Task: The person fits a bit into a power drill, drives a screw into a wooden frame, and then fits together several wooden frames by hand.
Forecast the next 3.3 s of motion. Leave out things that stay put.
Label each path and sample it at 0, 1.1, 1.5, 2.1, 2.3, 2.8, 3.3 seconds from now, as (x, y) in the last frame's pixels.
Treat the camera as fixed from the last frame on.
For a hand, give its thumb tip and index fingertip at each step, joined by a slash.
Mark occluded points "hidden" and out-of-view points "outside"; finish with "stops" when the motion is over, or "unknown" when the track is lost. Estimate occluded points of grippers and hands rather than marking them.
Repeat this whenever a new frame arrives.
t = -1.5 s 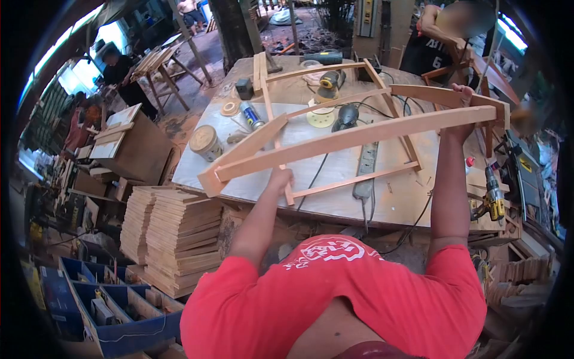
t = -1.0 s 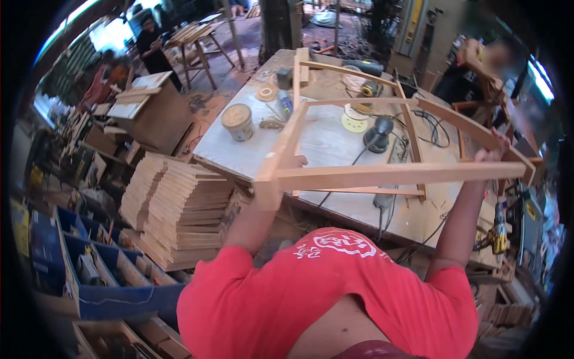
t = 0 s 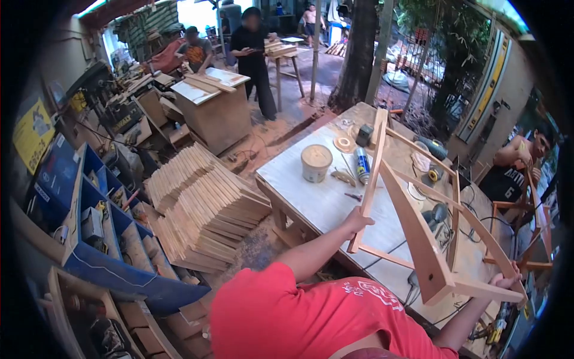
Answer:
large wooden frame with curved rail: (448, 233) (448, 229) (449, 231) (453, 238) (452, 238) (451, 240) (447, 250)
smaller wooden frame with thin rails: (411, 193) (405, 195) (404, 191) (402, 190) (402, 190) (401, 190) (398, 193)
left hand: (374, 222)/(367, 213) (368, 232)/(362, 223) stops

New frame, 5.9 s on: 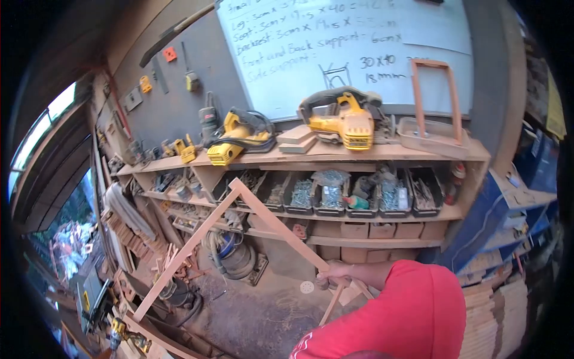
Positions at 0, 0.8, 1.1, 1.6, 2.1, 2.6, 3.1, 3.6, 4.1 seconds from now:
large wooden frame with curved rail: (229, 292) (306, 345) (311, 347) (308, 347) (306, 345) (309, 344) (312, 342) (310, 343) (307, 346)
left hand: outside/(215, 358) outside outside outside outside outside outside outside outside
right hand: (322, 280)/(324, 277) (351, 303)/(357, 297) (351, 304)/(361, 298) (339, 299)/(346, 292) (331, 296)/(336, 287) (334, 296)/(340, 288) (335, 296)/(340, 289) (334, 295)/(339, 288) (331, 300)/(336, 292)

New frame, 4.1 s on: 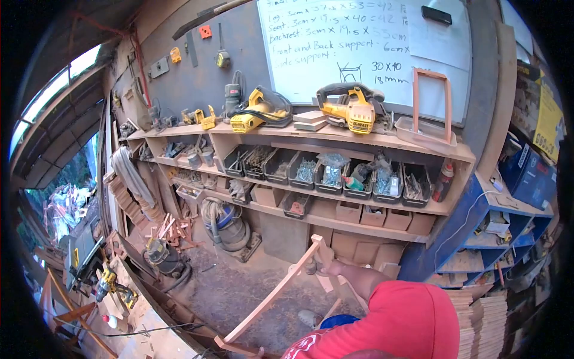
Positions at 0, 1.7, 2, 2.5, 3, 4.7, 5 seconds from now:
large wooden frame with curved rail: (291, 314) (295, 315) (303, 297) (243, 295) outside hidden (209, 356)
left hand: (264, 347)/(271, 357) (263, 347)/(262, 350) (258, 343)/(247, 339) (265, 335)/(255, 345) outside unknown
right hand: (319, 272)/(325, 266) (321, 273)/(328, 269) (313, 263)/(315, 265) (240, 274)/(243, 274) (212, 286)/(209, 288) unknown

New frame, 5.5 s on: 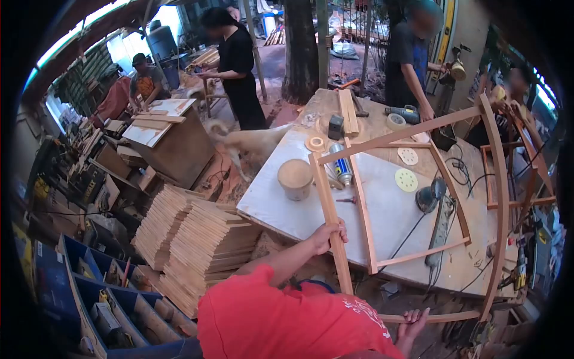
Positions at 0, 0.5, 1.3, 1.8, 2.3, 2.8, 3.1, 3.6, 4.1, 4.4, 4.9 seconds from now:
large wooden frame with curved rail: (413, 220) (429, 195) (415, 192) (347, 212) (350, 233) (373, 270) (385, 254) (405, 233) (382, 241) (372, 258) (366, 267)
left hand: (341, 228)/(343, 226) (359, 236)/(366, 233) (285, 223)/(265, 204) (259, 187)/(252, 185) (255, 223)/(248, 228) (277, 248)/(270, 258) (307, 211)/(295, 187) (342, 141)/(305, 100) (296, 212)/(290, 222) (286, 240)/(275, 251) (285, 252)/(275, 262)
right hand: (431, 309)/(420, 318) (453, 277)/(446, 287) (455, 269)/(446, 279) (432, 282)/(422, 294) (436, 283)/(433, 288) (445, 292)/(442, 298) (454, 293)/(448, 301) (463, 297)/(452, 306) (466, 290)/(457, 300) (460, 288)/(453, 300) (453, 292)/(447, 304)

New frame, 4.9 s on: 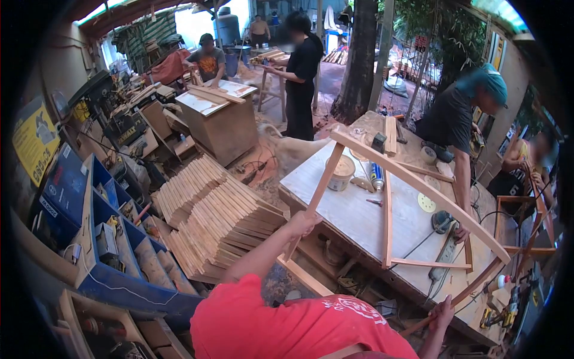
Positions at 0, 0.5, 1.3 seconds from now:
large wooden frame with curved rail: (386, 247) (368, 246) (339, 229)
left hand: (322, 217)/(311, 225) (304, 223)/(294, 232) (276, 212)/(271, 220)
right hand: (452, 295)/(445, 307) (443, 284)/(438, 297) (416, 263)/(415, 275)

